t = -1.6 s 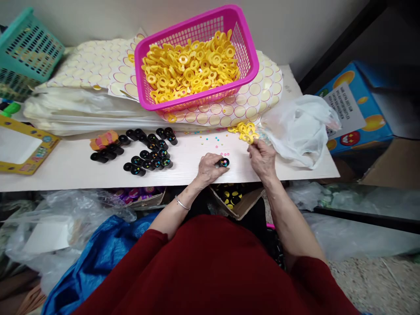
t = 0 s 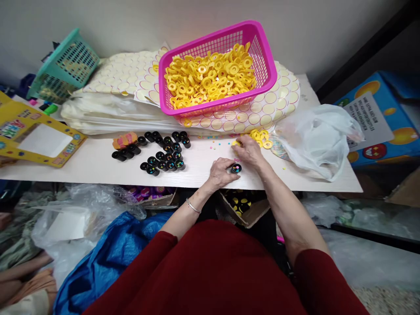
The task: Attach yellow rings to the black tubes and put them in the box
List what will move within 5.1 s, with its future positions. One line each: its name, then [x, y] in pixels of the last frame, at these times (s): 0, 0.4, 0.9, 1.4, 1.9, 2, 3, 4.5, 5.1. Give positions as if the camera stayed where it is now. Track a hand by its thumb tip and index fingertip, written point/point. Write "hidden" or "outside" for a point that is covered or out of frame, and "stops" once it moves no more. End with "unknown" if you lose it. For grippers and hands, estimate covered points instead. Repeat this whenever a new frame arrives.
black tube: [236, 168] [235, 169] [236, 170] [236, 171] [236, 174] [235, 173] [234, 172] [260, 228] [258, 246]
yellow ring: [236, 144] [237, 166] [239, 168] [240, 167] [240, 171] [239, 170] [240, 170] [272, 243] [266, 259]
left hand: [236, 174]/[237, 164] [232, 162]/[235, 162] [237, 163]/[238, 167] [237, 162]/[238, 165] [238, 163]/[238, 167] [239, 163]/[238, 166] [237, 163]/[236, 169] [266, 235]/[277, 229] [263, 250]/[271, 248]
right hand: [234, 146]/[234, 145] [237, 170]/[233, 164] [235, 169]/[233, 164] [236, 165]/[236, 163] [237, 163]/[237, 164] [237, 163]/[236, 164] [231, 172]/[231, 167] [265, 238]/[255, 212] [266, 255]/[249, 227]

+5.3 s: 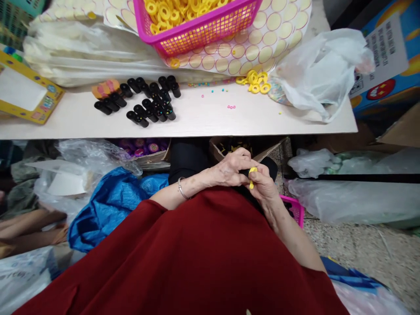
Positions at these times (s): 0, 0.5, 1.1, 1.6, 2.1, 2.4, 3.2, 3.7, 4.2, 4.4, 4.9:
black tube: [245, 174] [246, 168] [244, 169] [245, 167] [242, 170] [240, 167] [243, 160] [242, 167] [251, 176] [251, 177] [248, 169]
yellow ring: [253, 173] [253, 170] [250, 171] [251, 170] [248, 172] [244, 170] [244, 154] [250, 165] [257, 174] [258, 175] [258, 170]
left hand: [252, 178]/[257, 175] [259, 176]/[259, 168] [251, 179]/[258, 167] [254, 178]/[259, 167] [255, 184]/[255, 173] [253, 178]/[253, 171] [254, 159]/[253, 153] [257, 183]/[258, 164] [261, 181]/[265, 176] [263, 183]/[265, 178] [259, 183]/[261, 166]
right hand: [248, 172]/[238, 162] [246, 170]/[256, 157] [259, 161]/[249, 160] [255, 159]/[251, 158] [252, 168]/[246, 163] [248, 163]/[246, 164] [257, 159]/[251, 153] [251, 165]/[251, 153] [255, 175]/[252, 161] [257, 173]/[251, 162] [266, 166]/[246, 162]

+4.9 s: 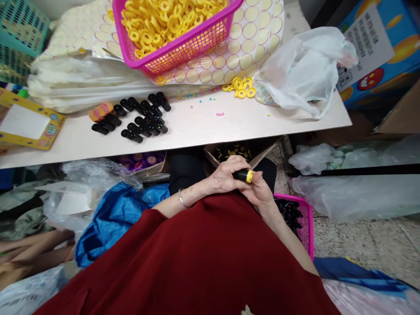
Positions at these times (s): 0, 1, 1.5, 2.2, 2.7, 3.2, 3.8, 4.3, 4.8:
black tube: [241, 176] [233, 165] hidden hidden hidden hidden hidden hidden hidden
yellow ring: [250, 176] [240, 163] hidden hidden hidden hidden hidden hidden hidden
left hand: [252, 189]/[254, 171] [210, 135]/[207, 125] [164, 106]/[165, 104] [217, 129]/[218, 125] [223, 130]/[218, 113] [226, 130]/[223, 118] [225, 128]/[226, 125] [227, 129]/[227, 123] [229, 132]/[225, 121]
right hand: [257, 172]/[239, 169] [230, 160]/[232, 152] [236, 160]/[234, 157] [224, 113]/[221, 116] [230, 118]/[230, 121] [233, 116]/[232, 118] [224, 120]/[222, 123] [225, 119]/[222, 123] [254, 93]/[251, 95]

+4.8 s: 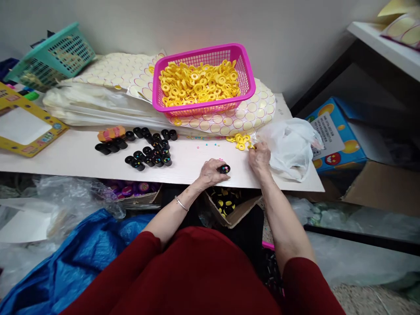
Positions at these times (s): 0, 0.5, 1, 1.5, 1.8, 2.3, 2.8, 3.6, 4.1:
yellow ring: [252, 147] [231, 174] [229, 168] [228, 168] [227, 170] [228, 170] [228, 166] [227, 171] [225, 170]
left hand: [229, 176]/[227, 166] [234, 175]/[232, 173] [227, 165]/[226, 166] [226, 165]/[228, 166] [227, 164]/[228, 167] [228, 162]/[228, 167] [228, 161]/[227, 166] [230, 166]/[229, 169] [232, 163]/[226, 166]
right hand: [253, 149]/[250, 149] [233, 180]/[227, 175] [226, 170]/[226, 165] [223, 170]/[225, 165] [229, 162]/[227, 164] [228, 160]/[227, 166] [227, 160]/[228, 164] [228, 162]/[228, 167] [228, 162]/[229, 168]

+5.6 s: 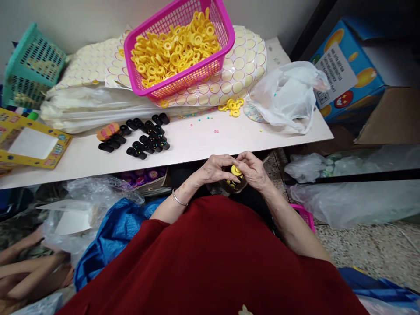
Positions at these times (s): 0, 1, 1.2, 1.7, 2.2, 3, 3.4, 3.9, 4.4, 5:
yellow ring: [236, 171] [233, 170] [231, 171] [229, 175] [230, 175] hidden hidden hidden hidden hidden
black tube: [165, 145] [165, 145] [165, 145] [165, 145] [165, 145] [165, 145] [174, 142] [209, 139] [212, 139] [220, 138]
left hand: [239, 179]/[241, 170] [235, 178]/[235, 174] [234, 178]/[234, 175] [231, 182]/[232, 173] [233, 183]/[233, 174] [172, 145]/[162, 142] [179, 144]/[176, 139] [214, 142]/[210, 134] [217, 143]/[214, 135] [224, 142]/[221, 136]
right hand: [233, 161]/[237, 162] [228, 177]/[221, 163] [227, 176]/[220, 164] [229, 179]/[218, 164] [227, 177]/[222, 169] [228, 179]/[224, 178] [232, 135]/[232, 136] [215, 129]/[215, 132] [221, 140]/[220, 145] [223, 133]/[221, 136]

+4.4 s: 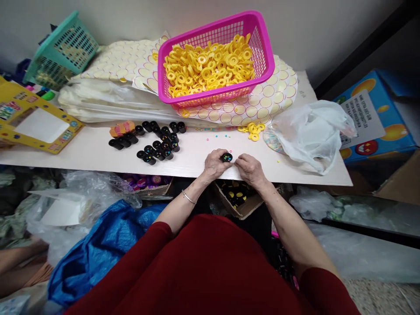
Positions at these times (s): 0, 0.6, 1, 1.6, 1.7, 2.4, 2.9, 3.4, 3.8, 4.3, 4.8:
black tube: [226, 157] [234, 158] [237, 159] [239, 158] [239, 159] [241, 157] [241, 157] [238, 160] [240, 161] [238, 163] [246, 177]
yellow ring: hidden hidden hidden hidden hidden [254, 153] [240, 161] [241, 156] [242, 156] [240, 160] [250, 177]
left hand: [231, 163]/[229, 154] [238, 163]/[236, 156] [239, 163]/[241, 160] [243, 163]/[241, 159] [243, 164]/[241, 158] [243, 158]/[236, 149] [245, 154]/[236, 161] [241, 149]/[238, 157] [245, 152]/[241, 157] [245, 150]/[239, 158] [256, 188]/[254, 174]
right hand: [236, 162]/[233, 165] [241, 156]/[237, 158] [241, 156]/[237, 158] [246, 152]/[246, 150] [252, 144]/[253, 143] [254, 153]/[250, 153] [236, 165]/[237, 158] [238, 157]/[238, 157] [245, 149]/[241, 156] [240, 149]/[241, 156] [254, 162]/[249, 170]

